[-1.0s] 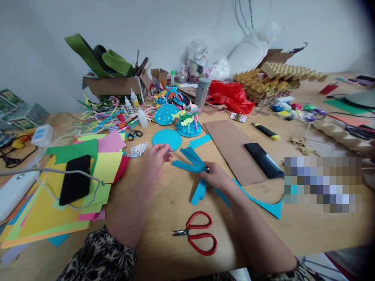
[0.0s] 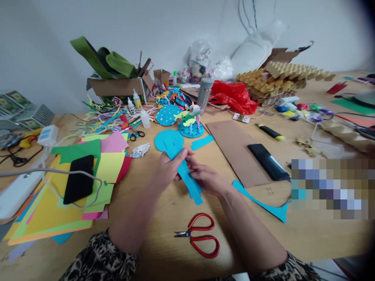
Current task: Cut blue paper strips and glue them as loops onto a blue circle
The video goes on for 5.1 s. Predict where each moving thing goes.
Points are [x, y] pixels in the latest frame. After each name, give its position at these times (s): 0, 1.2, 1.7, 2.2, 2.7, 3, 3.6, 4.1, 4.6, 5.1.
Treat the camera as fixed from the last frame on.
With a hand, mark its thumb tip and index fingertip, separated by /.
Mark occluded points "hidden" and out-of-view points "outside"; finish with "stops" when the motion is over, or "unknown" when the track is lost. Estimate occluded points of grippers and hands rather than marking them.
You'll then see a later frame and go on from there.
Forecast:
bunch of blue paper strips: [183, 169] [183, 172] [180, 164] [173, 161] [170, 160] [170, 160] [164, 158] [162, 153] [163, 154] [167, 154]
left hand: [189, 149]/[193, 154] [185, 145]/[188, 151] [183, 150]/[186, 151] [173, 146]/[174, 149] [170, 147]/[173, 146] [170, 147]/[173, 146] [155, 144]/[160, 145] [153, 139]/[162, 137] [157, 140]/[167, 137] [162, 140]/[173, 139]
right hand: [188, 171]/[177, 169] [179, 188]/[179, 191] [191, 166]/[180, 176] [201, 157]/[183, 157] [197, 158]/[189, 164] [185, 167]/[188, 168] [189, 163]/[189, 168] [187, 169]/[191, 176] [197, 161]/[199, 168] [192, 164]/[198, 173]

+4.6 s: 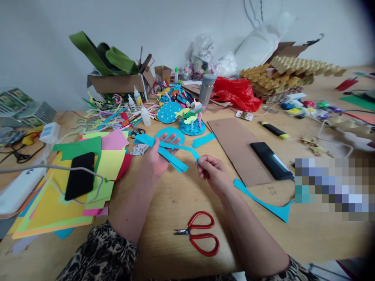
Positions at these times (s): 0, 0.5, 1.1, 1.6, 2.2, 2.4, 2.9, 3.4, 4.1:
bunch of blue paper strips: [163, 151] [167, 152] [166, 155] [176, 162] [198, 172] [200, 167] [213, 157] [203, 161] [204, 156]
left hand: [157, 137]/[167, 135] [162, 138]/[173, 136] [162, 137]/[170, 146] [175, 144]/[183, 159] [211, 175]/[205, 191] [206, 174]/[204, 183] [198, 171]/[199, 181] [186, 169]/[190, 173] [188, 163]/[193, 167]
right hand: [197, 159]/[199, 166] [192, 162]/[198, 171] [207, 153]/[193, 160] [208, 156]/[192, 162] [199, 161]/[193, 161] [206, 156]/[200, 155] [219, 149]/[216, 153] [223, 157]/[224, 155] [234, 158]/[231, 157]

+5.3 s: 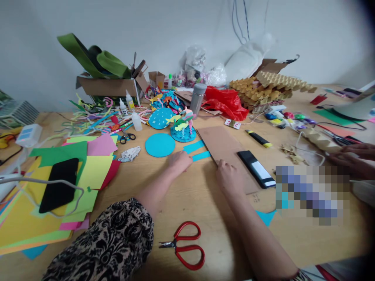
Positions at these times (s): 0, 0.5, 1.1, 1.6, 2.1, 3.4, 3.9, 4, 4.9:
plain blue paper circle: [160, 145] [160, 145] [160, 145] [160, 145] [160, 145] [160, 145] [158, 166] [158, 174] [159, 210]
left hand: [190, 159]/[187, 165] [185, 154]/[181, 152] [187, 149]/[187, 146] [163, 161]/[169, 157] [159, 197]/[167, 188] [136, 182]/[140, 173] [138, 183]/[142, 172] [139, 183]/[142, 172] [143, 187]/[147, 182]
right hand: [224, 170]/[221, 169] [223, 171]/[221, 171] [223, 170]/[221, 171] [199, 172]/[198, 165] [179, 178]/[182, 162] [142, 207]/[149, 181] [148, 178]/[151, 160] [148, 190]/[149, 169] [156, 229]/[152, 197]

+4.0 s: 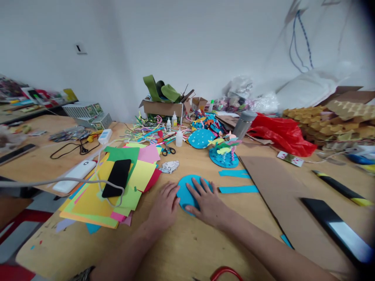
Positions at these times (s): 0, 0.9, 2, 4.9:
plain blue paper circle: [195, 194] [195, 236] [193, 214] [193, 214]
left hand: [177, 198]/[180, 187] [180, 203]/[184, 199] [164, 190]/[163, 182] [163, 191]/[163, 185]
right hand: [185, 208]/[187, 186] [191, 259]/[188, 218] [154, 161]/[155, 165] [201, 136]/[204, 135]

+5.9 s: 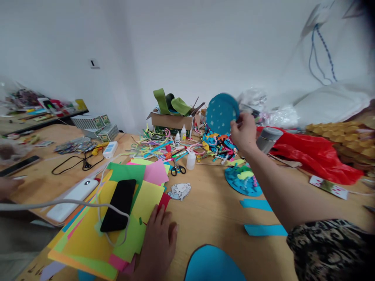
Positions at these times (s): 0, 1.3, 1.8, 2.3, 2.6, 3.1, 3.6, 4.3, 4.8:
plain blue paper circle: [214, 267] [214, 267] [214, 267] [214, 267] [214, 267] outside [220, 255] [214, 238] [216, 238]
blue disc with white dots: [223, 114] [190, 146] stops
pen: hidden hidden hidden [217, 139] [242, 181] [247, 264] [249, 241] [225, 208] [179, 246]
left hand: [172, 225]/[172, 216] [173, 229]/[172, 216] [173, 227]/[173, 216] [173, 226]/[172, 216] [177, 229]/[177, 218] outside/[203, 252] [195, 271]/[199, 241] [195, 247]/[196, 226] [188, 233]/[197, 229]
right hand: [232, 123]/[234, 117] [203, 149]/[207, 147] [208, 136]/[210, 134] [217, 135]/[218, 137] [247, 179]/[243, 180] outside outside/[239, 264] [222, 236]/[216, 226] outside/[185, 261]

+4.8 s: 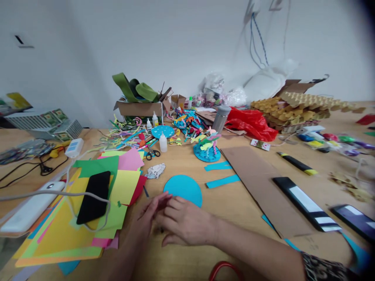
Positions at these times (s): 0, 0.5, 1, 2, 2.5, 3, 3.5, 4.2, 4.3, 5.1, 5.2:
blue paper craft with colorful figures: [207, 148] [207, 148] [206, 144] [206, 137] [205, 143] [202, 126] stops
left hand: [159, 197]/[169, 194] [163, 200]/[169, 198] [164, 200]/[169, 198] [165, 202]/[170, 199] [168, 204]/[172, 201] stops
right hand: [162, 241]/[160, 218] [205, 158]/[205, 160] [201, 157]/[200, 160] [214, 153]/[213, 153] [218, 145]/[222, 145] [214, 126]/[218, 126] unknown

